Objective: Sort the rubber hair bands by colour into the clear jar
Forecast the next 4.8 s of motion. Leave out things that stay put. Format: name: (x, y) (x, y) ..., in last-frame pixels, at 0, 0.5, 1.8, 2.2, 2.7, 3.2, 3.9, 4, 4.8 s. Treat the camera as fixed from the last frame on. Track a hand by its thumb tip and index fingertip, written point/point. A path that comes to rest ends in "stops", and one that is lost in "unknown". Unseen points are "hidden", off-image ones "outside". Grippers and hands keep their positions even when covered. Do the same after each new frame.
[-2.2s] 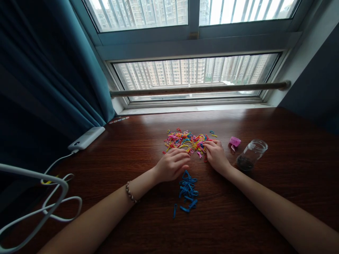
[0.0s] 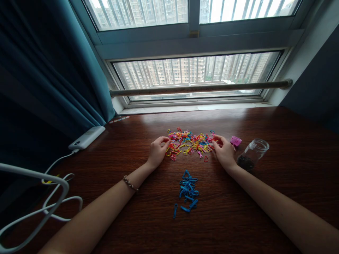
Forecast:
blue rubber hair band: hidden hidden hidden (202, 147) (183, 178) hidden hidden hidden hidden
left hand: (171, 141)/(170, 141) (171, 141)/(171, 142) (172, 148)/(175, 146) (173, 144)/(174, 144) (171, 142)/(171, 141) (172, 143)/(171, 141) (192, 176)/(197, 174) (186, 164)/(191, 160) (182, 155)/(184, 145)
right hand: (213, 140)/(213, 137) (206, 147)/(202, 146) (211, 144)/(205, 139) (204, 148)/(201, 147) (188, 177)/(186, 178) (194, 161)/(193, 168) (204, 149)/(199, 146) (204, 149)/(198, 146) (207, 148)/(201, 146)

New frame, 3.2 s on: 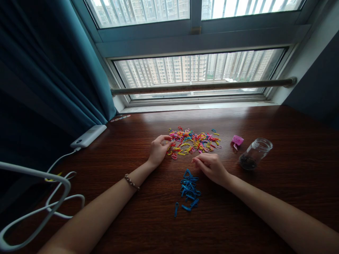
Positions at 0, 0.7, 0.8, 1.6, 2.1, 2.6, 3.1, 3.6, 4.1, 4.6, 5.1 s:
left hand: (173, 142)/(172, 139) (193, 175)/(199, 173) (187, 163)/(193, 159) (183, 154)/(185, 144) (183, 154)/(186, 142) (181, 150)/(183, 142) (174, 144)/(175, 143) (182, 152)/(183, 152) (181, 147)/(184, 144) (181, 145)/(183, 141) (176, 141)/(178, 140)
right hand: (195, 160)/(195, 167) (205, 148)/(200, 144) (205, 148)/(199, 145) (208, 147)/(202, 145) (209, 146)/(204, 143) (212, 144)/(205, 141) (202, 151)/(198, 151) (205, 147)/(201, 146) (203, 147)/(199, 144) (211, 142)/(205, 142) (207, 145)/(203, 144)

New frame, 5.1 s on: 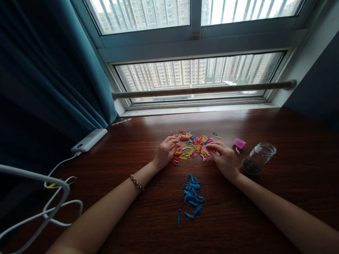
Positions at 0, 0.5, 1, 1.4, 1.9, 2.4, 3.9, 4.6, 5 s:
blue rubber hair band: hidden hidden hidden hidden hidden (212, 145) (190, 171) hidden hidden
left hand: (178, 145)/(180, 144) (178, 145)/(179, 143) (193, 170)/(199, 166) (184, 153)/(189, 143) (183, 153)/(188, 149) (178, 146)/(180, 146) (181, 151)/(184, 144) (172, 143)/(177, 141) (173, 146)/(180, 141)
right hand: (209, 149)/(205, 148) (200, 162)/(196, 160) (209, 149)/(205, 148) (196, 173)/(192, 175) (207, 151)/(204, 157) (213, 147)/(211, 147) (197, 169)/(195, 169) (200, 159)/(199, 161) (201, 159)/(199, 161)

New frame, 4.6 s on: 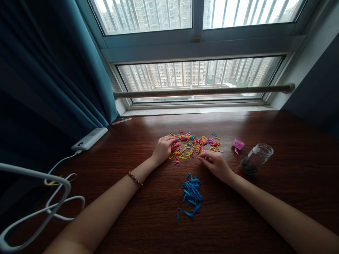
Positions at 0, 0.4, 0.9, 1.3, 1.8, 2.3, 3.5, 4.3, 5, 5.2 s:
pile of multicoloured hair bands: (193, 146) (193, 146) (193, 146) (193, 146) (193, 146) (193, 146) (186, 142) (191, 145) (187, 147) (187, 147)
blue rubber hair band: hidden hidden hidden hidden hidden (172, 140) (190, 172) stops
blue rubber hair band: hidden hidden hidden hidden hidden hidden hidden hidden (199, 139) (191, 143)
left hand: (172, 143)/(177, 141) (173, 146)/(180, 142) (172, 142)/(172, 141) (171, 140)/(171, 139) (177, 145)/(180, 143) (173, 141)/(175, 139) (192, 167)/(195, 162) (186, 154)/(190, 148) (176, 144)/(177, 142) (177, 144)/(177, 143)
right hand: (200, 159)/(198, 161) (200, 159)/(198, 160) (209, 142)/(207, 140) (214, 139)/(211, 137) (213, 137)/(214, 133) (211, 133)/(209, 132) (194, 146)/(193, 139) (195, 144)/(192, 142) (198, 139)/(199, 137) (193, 145)/(192, 143)

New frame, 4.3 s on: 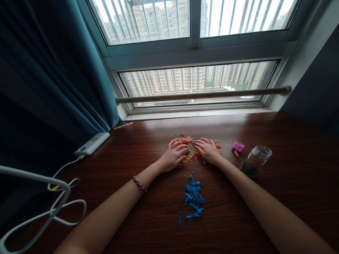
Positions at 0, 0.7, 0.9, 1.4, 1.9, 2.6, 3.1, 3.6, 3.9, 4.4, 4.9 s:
blue rubber hair band: hidden (199, 141) (192, 145) (187, 173) hidden hidden hidden hidden hidden hidden hidden
blue rubber hair band: hidden hidden hidden (176, 146) (180, 155) (185, 169) stops
blue rubber hair band: hidden hidden hidden hidden hidden hidden (193, 141) (196, 141) (191, 155) (193, 173) hidden
left hand: (187, 157)/(191, 151) (177, 147)/(178, 145) (177, 147)/(177, 146) (177, 146)/(177, 145) (193, 177)/(196, 177) (183, 155)/(187, 144) (183, 155)/(185, 145) (183, 156)/(186, 145) (179, 150)/(181, 144) (176, 146)/(177, 144) (178, 149)/(180, 147)
right hand: (196, 147)/(192, 144) (198, 142)/(199, 140) (193, 148)/(193, 146) (192, 154)/(189, 154) (195, 150)/(190, 149) (199, 146)/(196, 145) (203, 146)/(194, 144) (199, 141)/(198, 140) (194, 159)/(192, 156) (195, 169)/(192, 169) (188, 171)/(184, 174)

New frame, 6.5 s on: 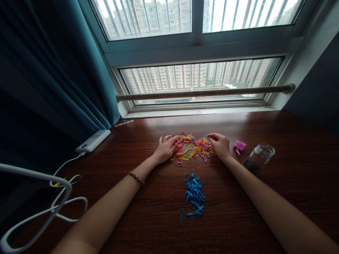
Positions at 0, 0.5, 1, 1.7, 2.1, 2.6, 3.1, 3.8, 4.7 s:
blue rubber hair band: hidden hidden (202, 137) (200, 139) (199, 140) (194, 146) hidden hidden hidden
left hand: (178, 145)/(179, 137) (179, 147)/(183, 143) (174, 142)/(175, 141) (173, 140)/(174, 140) (173, 140)/(175, 140) (176, 144)/(178, 142) (184, 155)/(188, 155) (173, 142)/(175, 137) (175, 144)/(178, 138)
right hand: (209, 137)/(207, 137) (206, 138)/(205, 138) (203, 138)/(202, 138) (202, 139)/(201, 139) (201, 141)/(199, 140) (199, 145)/(196, 146) (212, 141)/(206, 138) (211, 140)/(203, 140) (206, 137)/(206, 137)

